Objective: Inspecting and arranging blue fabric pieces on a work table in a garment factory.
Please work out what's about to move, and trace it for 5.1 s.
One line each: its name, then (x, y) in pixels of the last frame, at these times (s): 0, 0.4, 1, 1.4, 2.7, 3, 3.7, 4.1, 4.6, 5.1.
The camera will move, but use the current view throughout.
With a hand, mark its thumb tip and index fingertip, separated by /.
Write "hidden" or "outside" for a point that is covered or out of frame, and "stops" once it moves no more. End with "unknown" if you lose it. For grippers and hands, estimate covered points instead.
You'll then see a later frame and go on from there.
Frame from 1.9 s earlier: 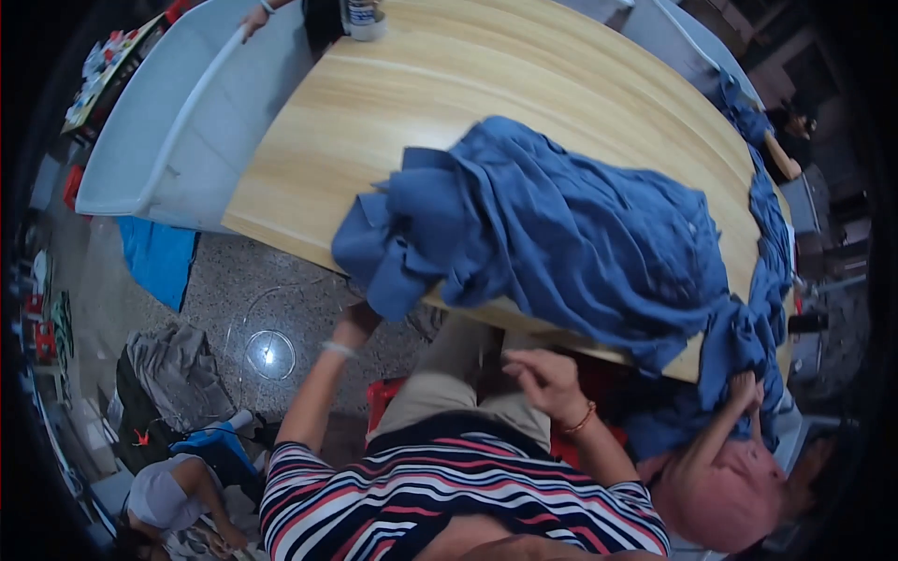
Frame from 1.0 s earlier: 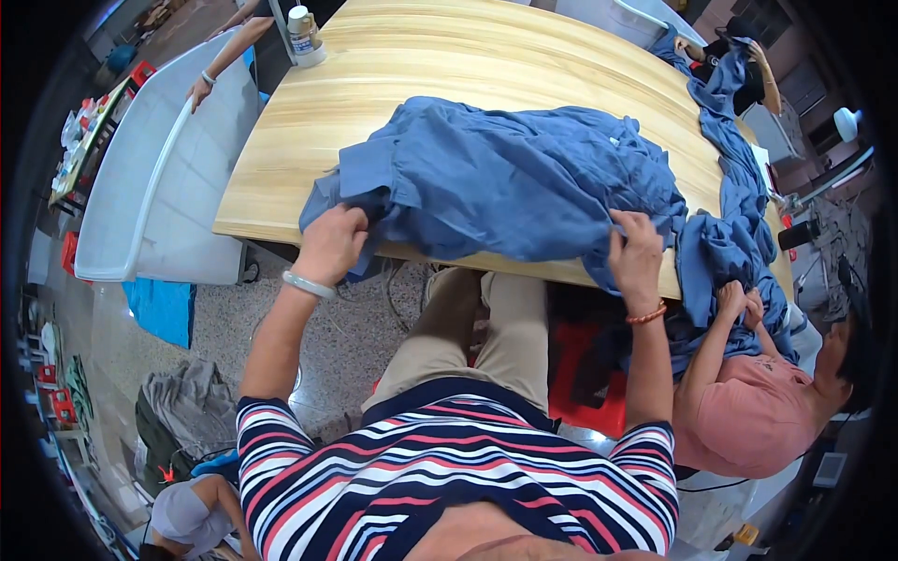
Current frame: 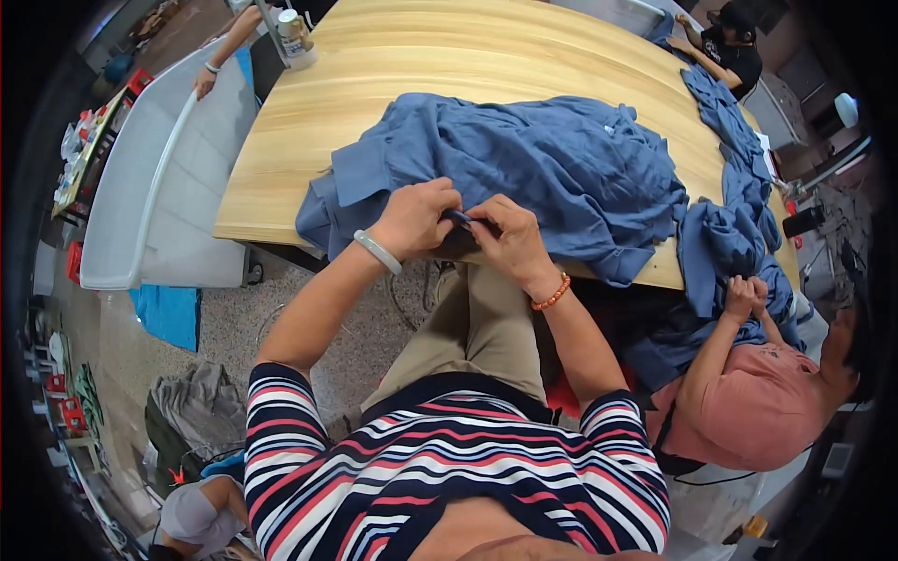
blue collared shirt: (505, 168) (504, 169) (494, 165) (483, 168) (458, 164) (458, 162) (464, 157) (471, 163) (461, 175) (486, 173)
left hand: (450, 220)/(451, 210) (470, 235)/(471, 197) (479, 242)/(486, 239) (492, 236)/(488, 234) (493, 221)/(495, 209) (495, 219)/(498, 214) (506, 218)/(501, 212) (500, 222)/(497, 214) (416, 215)/(420, 205) (429, 221)/(431, 208)
right hand: (474, 225)/(474, 216) (485, 204)/(488, 204) (494, 208)/(492, 200) (510, 218)/(506, 219) (521, 213)/(517, 212) (513, 213)/(511, 216) (528, 206)/(530, 210) (516, 216)/(520, 216) (507, 221)/(524, 223) (455, 228)/(453, 218)

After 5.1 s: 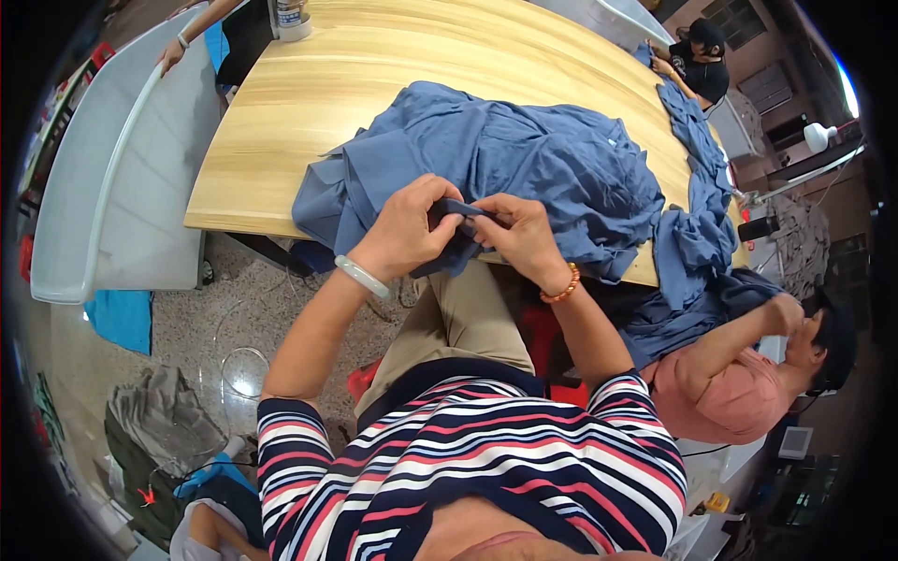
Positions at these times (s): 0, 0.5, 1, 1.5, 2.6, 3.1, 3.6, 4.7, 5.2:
blue collared shirt: (498, 165) (524, 158) (519, 151) (513, 158) (455, 161) (448, 162) (494, 155) (533, 157) (508, 155)
left hand: (454, 210)/(455, 197) (453, 198)/(467, 186) (479, 259)/(476, 250) (483, 241)/(483, 241) (498, 214)/(490, 192) (489, 227)/(488, 219) (486, 227)/(485, 220) (466, 205)/(467, 199) (465, 214)/(471, 203)
right hand: (474, 219)/(470, 209) (499, 211)/(495, 211) (531, 165)/(529, 169) (499, 223)/(499, 220) (525, 216)/(521, 206) (520, 221)/(508, 214) (506, 226)/(504, 220) (486, 209)/(476, 203) (492, 216)/(486, 211)

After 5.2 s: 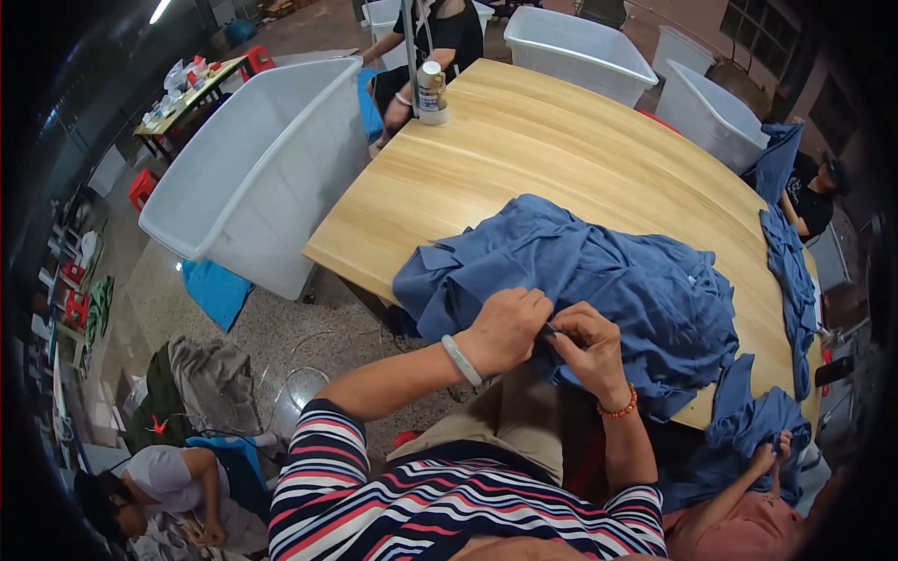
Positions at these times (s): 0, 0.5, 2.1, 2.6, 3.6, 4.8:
blue collared shirt: (582, 280) (584, 282) (628, 292) (596, 282) (609, 282) (659, 153)
left hand: (533, 326)/(540, 317) (550, 363)/(561, 337) (538, 336)/(549, 322) (558, 343)/(562, 334) (560, 349)/(571, 330) (468, 67)/(471, 50)
right hand: (555, 333)/(551, 328) (581, 312)/(575, 313) (559, 351)/(561, 339) (575, 347)/(577, 333) (585, 342)/(589, 331) unknown

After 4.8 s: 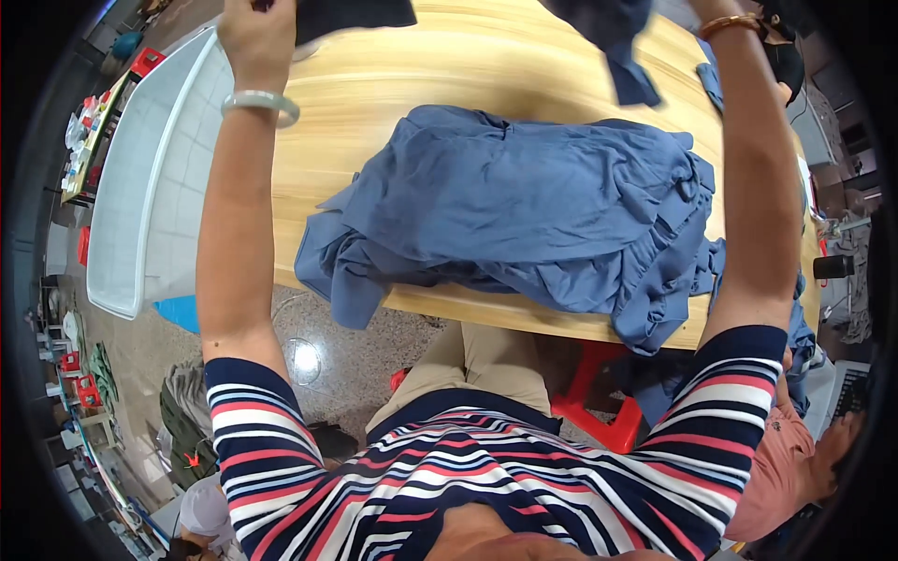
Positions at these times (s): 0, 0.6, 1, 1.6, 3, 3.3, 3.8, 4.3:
blue collared shirt: (596, 21) (414, 30) stops
blue collared shirt: (512, 196) (504, 173) (525, 192) (523, 192) (531, 186) (519, 190) (537, 186) (563, 190)
left hand: outside (367, 220)/(382, 197) (384, 203)/(387, 202) (424, 253)/(428, 181) (471, 255)/(474, 247) (476, 257)/(476, 246) (465, 251)/(468, 242) (453, 235)/(459, 231)

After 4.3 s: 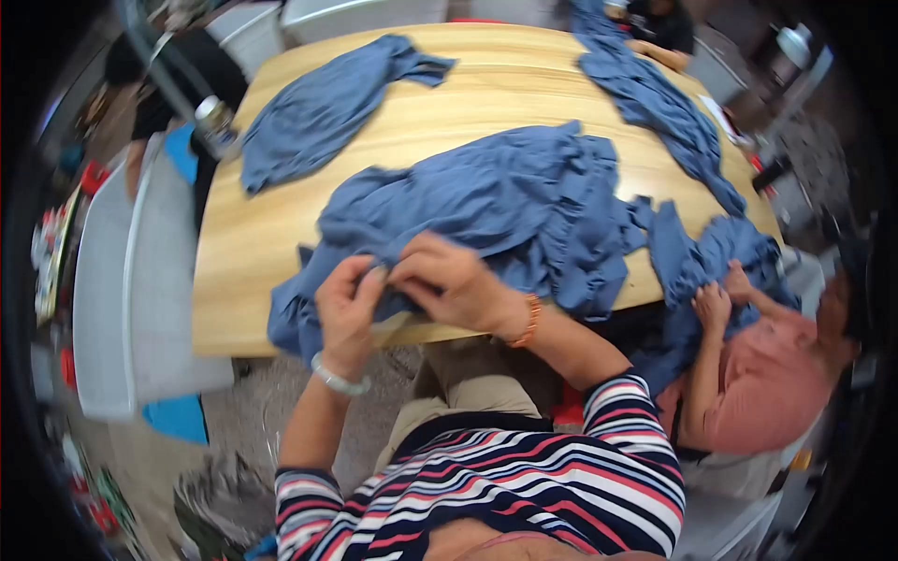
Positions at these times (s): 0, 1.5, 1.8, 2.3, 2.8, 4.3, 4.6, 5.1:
blue collared shirt: (456, 203) (419, 222) (401, 235) (399, 233) (391, 232) (435, 209) (424, 211) (417, 225)
left hand: (378, 269)/(383, 265) (396, 303)/(398, 298) (411, 297)/(409, 290) (399, 300)/(399, 282) (411, 301)/(409, 288) (380, 285)/(378, 278) (378, 291)/(374, 275) (389, 292)/(393, 277)
right hand: (403, 285)/(399, 276) (422, 292)/(414, 284) (432, 293)/(421, 283) (430, 276)/(417, 273) (434, 291)/(424, 284) (402, 282)/(384, 252) (401, 290)/(387, 279) (413, 289)/(408, 282)

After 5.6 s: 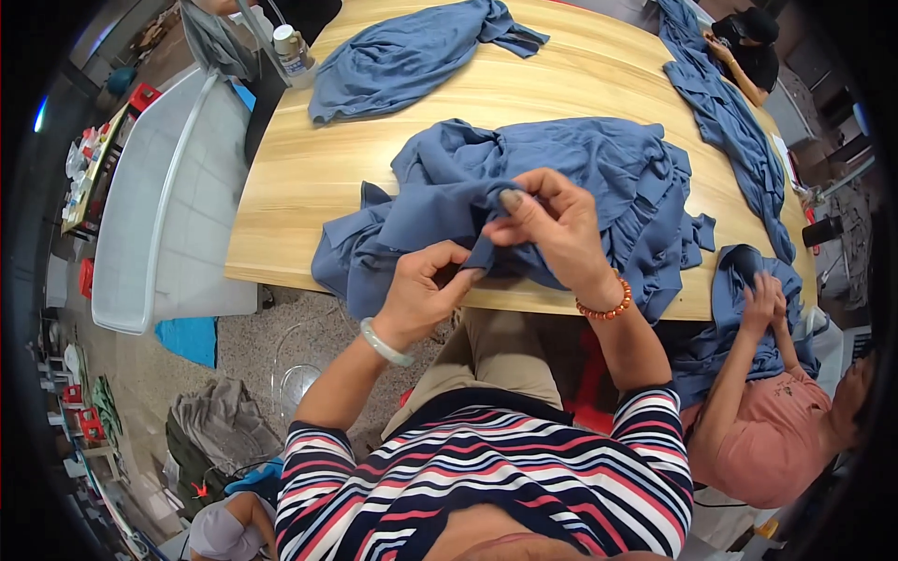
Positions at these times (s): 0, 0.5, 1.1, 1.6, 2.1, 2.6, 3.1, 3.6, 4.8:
left hand: (477, 277)/(475, 270) (461, 268)/(460, 262) (462, 259)/(457, 256) (461, 253)/(453, 252) (458, 262)/(466, 238) (470, 261)/(472, 247) (475, 267)/(476, 254) (437, 224)/(446, 219) (452, 275)/(447, 247)
right hand: (509, 195)/(504, 192) (483, 230)/(482, 223) (486, 261)/(479, 244) (486, 259)/(484, 240) (486, 263)/(477, 249) (494, 259)/(486, 244) (501, 256)/(501, 249) (501, 207)/(507, 203) (477, 208)/(476, 212)

